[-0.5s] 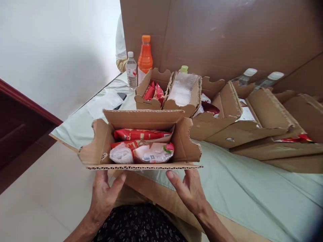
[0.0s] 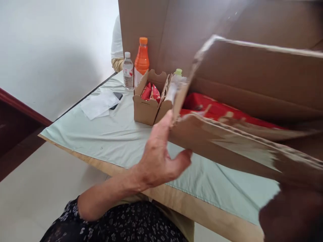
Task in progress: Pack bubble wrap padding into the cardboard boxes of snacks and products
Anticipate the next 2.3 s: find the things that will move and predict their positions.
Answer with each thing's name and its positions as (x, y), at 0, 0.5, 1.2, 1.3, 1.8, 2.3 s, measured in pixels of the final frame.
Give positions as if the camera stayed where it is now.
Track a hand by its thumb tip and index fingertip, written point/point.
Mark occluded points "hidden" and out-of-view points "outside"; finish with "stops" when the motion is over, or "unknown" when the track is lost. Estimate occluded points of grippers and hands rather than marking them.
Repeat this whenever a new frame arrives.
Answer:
open cardboard box of red and pink snack packets: (252, 118) (157, 127) (102, 112) (106, 109) (124, 92) (125, 92)
left hand: (181, 149)/(175, 120) (128, 154)/(119, 138) (110, 146)/(95, 132) (115, 143)/(99, 128) (126, 124)/(121, 108) (129, 133)/(127, 120)

